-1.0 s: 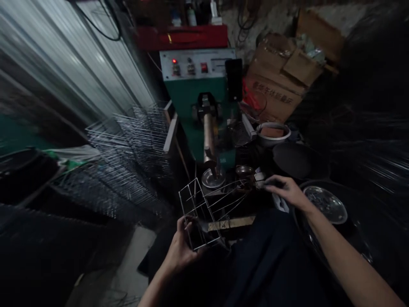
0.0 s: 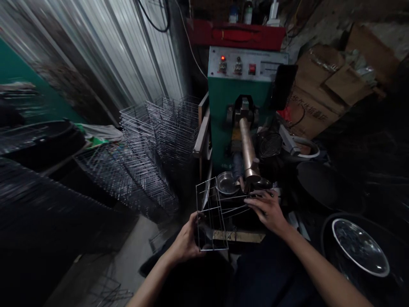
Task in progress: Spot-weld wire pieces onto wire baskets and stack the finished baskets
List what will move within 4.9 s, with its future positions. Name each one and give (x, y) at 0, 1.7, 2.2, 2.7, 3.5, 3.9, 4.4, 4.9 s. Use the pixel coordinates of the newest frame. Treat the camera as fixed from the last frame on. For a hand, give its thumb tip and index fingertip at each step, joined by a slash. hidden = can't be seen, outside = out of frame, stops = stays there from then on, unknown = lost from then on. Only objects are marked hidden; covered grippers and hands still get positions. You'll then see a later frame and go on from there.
wire basket with arched frame: (220, 211) (214, 224) (213, 202) (212, 198) (207, 192) (207, 182) (204, 173) (203, 167)
short wire pin: hidden hidden (305, 225) (249, 205) (246, 197) (247, 194) (253, 193) (249, 186)
left hand: (204, 248)/(202, 214) (200, 258)/(191, 218) (208, 257)/(193, 210) (202, 256)/(188, 205) (194, 246)/(184, 193) (195, 237)/(185, 185) (199, 224)/(190, 177) (194, 201)/(187, 165)

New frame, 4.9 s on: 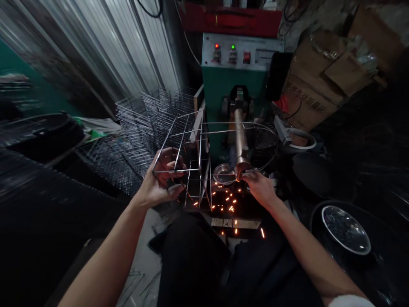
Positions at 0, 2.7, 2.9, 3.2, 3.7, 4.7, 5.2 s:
wire basket with arched frame: (197, 156) (227, 231) (228, 228) (219, 223) (224, 209) (225, 202) (228, 192)
U-shaped wire piece: hidden hidden (393, 289) outside outside (251, 197) (247, 187)
left hand: (186, 185)/(179, 153) (233, 267)/(219, 222) (232, 264)/(219, 218) (227, 257)/(212, 212) (230, 243)/(223, 209) (221, 232)/(214, 195) (223, 221)/(217, 188)
right hand: (250, 180)/(240, 179) (388, 289)/(384, 286) (405, 285)/(406, 284) outside outside (270, 189)/(280, 197) (261, 178)/(269, 185)

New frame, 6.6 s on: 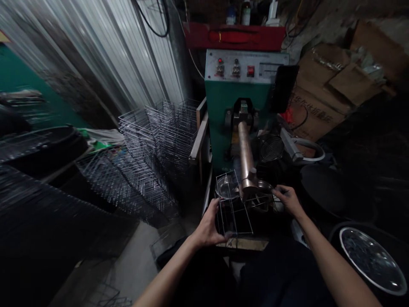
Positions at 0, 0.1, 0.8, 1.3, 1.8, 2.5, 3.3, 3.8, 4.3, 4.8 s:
wire basket with arched frame: (235, 206) (236, 204) (235, 205) (229, 222) (237, 227) (234, 236) (238, 225) (237, 220) (238, 219) (238, 238)
U-shaped wire piece: hidden hidden hidden outside (313, 201) (261, 220) (255, 215) (254, 210) (254, 208) (259, 213)
left hand: (229, 233)/(224, 198) (230, 233)/(224, 198) (233, 230)/(225, 198) (229, 252)/(221, 212) (228, 258)/(225, 220) (224, 278)/(220, 229) (230, 264)/(223, 220) (230, 256)/(224, 214) (229, 249)/(224, 210) (222, 268)/(215, 223)
right hand: (271, 190)/(280, 196) (271, 189)/(280, 196) outside outside (363, 213)/(359, 221) (283, 208)/(294, 217) (272, 203)/(283, 210) (271, 199)/(280, 206) (270, 196)/(281, 204) (284, 211)/(284, 218)

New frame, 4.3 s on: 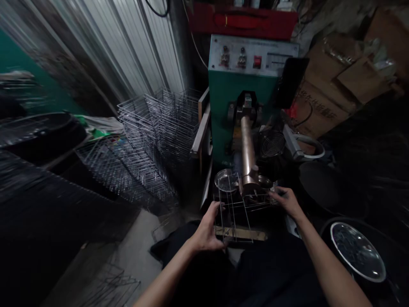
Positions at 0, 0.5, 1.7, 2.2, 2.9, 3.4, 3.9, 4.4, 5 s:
wire basket with arched frame: (236, 211) (236, 229) (238, 231) (237, 216) (237, 214) (239, 213) (237, 215) (235, 207) (237, 203)
U-shaped wire piece: (252, 202) (257, 207) (256, 218) (254, 211) (252, 202) (255, 203) (252, 204) (249, 198) (250, 196)
left hand: (227, 239)/(224, 203) (220, 255)/(215, 215) (230, 275)/(224, 219) (232, 251)/(225, 210) (234, 246)/(227, 207) (233, 246)/(227, 204) (232, 246)/(227, 208) (230, 235)/(224, 204) (233, 227)/(227, 198)
right hand: (269, 192)/(278, 200) (281, 207)/(281, 212) (273, 214)/(278, 215) unknown

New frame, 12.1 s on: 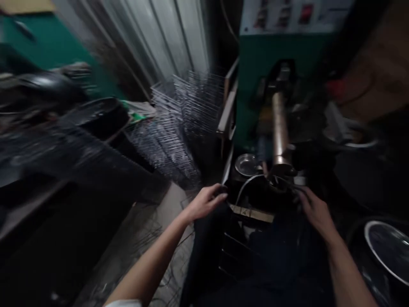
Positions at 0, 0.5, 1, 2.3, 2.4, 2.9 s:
wire basket with arched frame: (256, 230) (261, 240) (273, 266) (279, 281) (278, 279) (271, 279)
left hand: (226, 196)/(228, 190) (253, 179)/(253, 181) (248, 183)/(249, 187) (254, 184)/(253, 187) (254, 183)/(253, 187) (256, 186)/(255, 189)

